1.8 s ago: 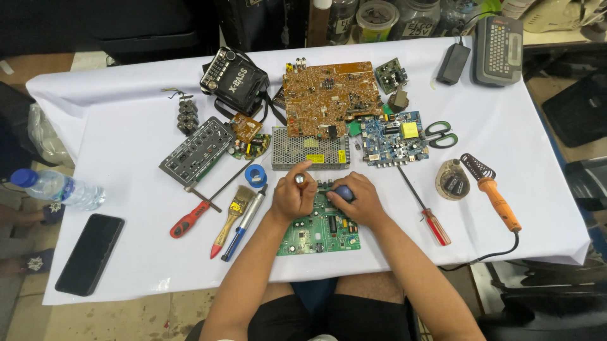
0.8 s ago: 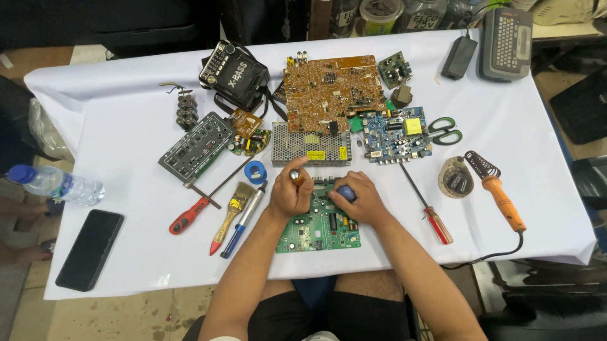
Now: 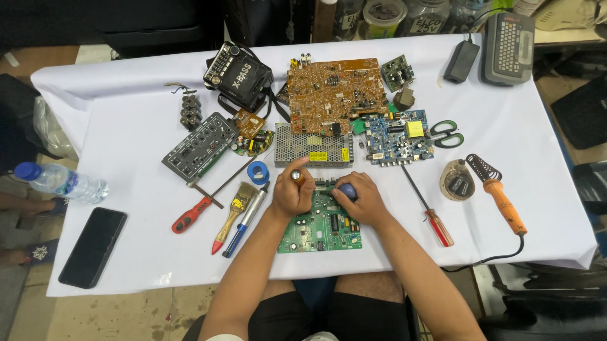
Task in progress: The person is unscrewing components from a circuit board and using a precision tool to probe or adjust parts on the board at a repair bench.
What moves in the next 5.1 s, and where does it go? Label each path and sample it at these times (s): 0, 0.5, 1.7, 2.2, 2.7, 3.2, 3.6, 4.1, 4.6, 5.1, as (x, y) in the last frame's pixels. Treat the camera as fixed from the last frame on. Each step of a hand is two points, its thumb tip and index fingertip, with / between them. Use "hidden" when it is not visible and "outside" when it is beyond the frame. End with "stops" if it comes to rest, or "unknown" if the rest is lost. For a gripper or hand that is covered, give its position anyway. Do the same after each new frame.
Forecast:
blue-handled screwdriver: (346, 190) (344, 192) (343, 191) (355, 181) (360, 183) (360, 185) (360, 187) (358, 190) stops
right hand: (333, 190)/(337, 190) (329, 194)/(335, 189) (329, 196)/(335, 188) (342, 179)/(348, 176) (348, 178)/(353, 182) (347, 182)/(352, 185) (348, 182)/(353, 185) (344, 188)/(350, 192) (344, 189)/(349, 192) (340, 194)/(347, 197)

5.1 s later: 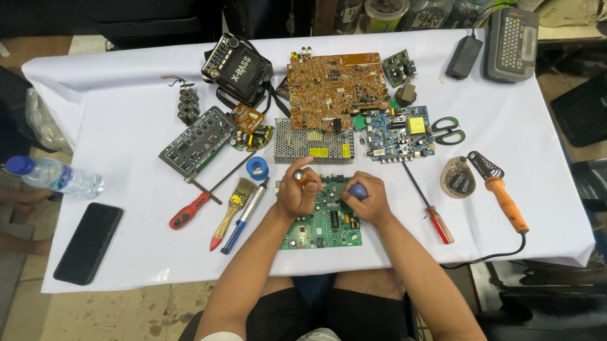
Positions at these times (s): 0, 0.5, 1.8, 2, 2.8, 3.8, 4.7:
blue-handled screwdriver: (357, 190) (358, 188) (337, 188) stops
amber-handled screwdriver: (301, 177) (304, 175) (258, 187) (259, 185) (262, 187) stops
left hand: (313, 182)/(312, 159) (315, 181)/(314, 157) (264, 191)/(269, 168) (267, 190)/(270, 170) (275, 191)/(275, 169) stops
right hand: (341, 191)/(347, 194) (343, 188)/(348, 191) (329, 191)/(330, 180) (325, 195)/(325, 184) stops

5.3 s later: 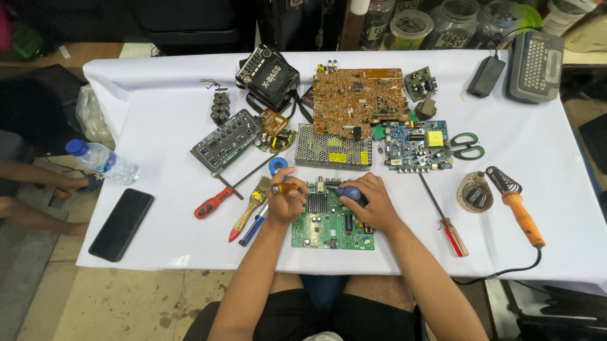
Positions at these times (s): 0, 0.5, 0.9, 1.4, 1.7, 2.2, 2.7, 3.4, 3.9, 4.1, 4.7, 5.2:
amber-handled screwdriver: (284, 189) (287, 192) (294, 191) stops
left hand: (294, 193)/(294, 170) (296, 198)/(297, 174) (304, 196)/(304, 173) (306, 195)/(306, 172) (307, 196)/(308, 172) (308, 197)/(309, 173) (305, 199)/(308, 174) stops

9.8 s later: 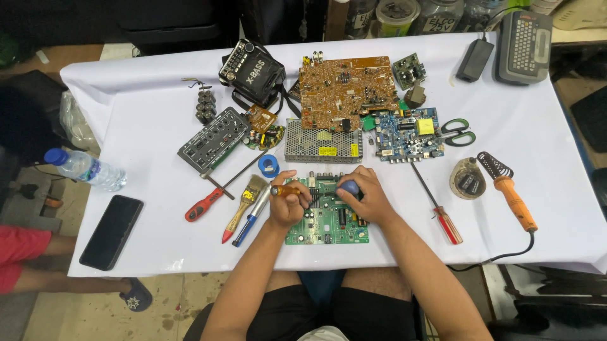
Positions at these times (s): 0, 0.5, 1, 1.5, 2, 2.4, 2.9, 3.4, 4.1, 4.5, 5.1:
blue-handled screwdriver: (348, 188) (349, 186) (351, 185) (351, 186) (349, 188) (350, 186) (355, 184) stops
right hand: (337, 191)/(338, 187) (338, 189)/(340, 186) (341, 186)/(342, 184) (340, 188)/(342, 186) (337, 191)/(340, 187) (340, 188)/(341, 186) (344, 185)/(345, 184) (344, 181)/(344, 181) stops

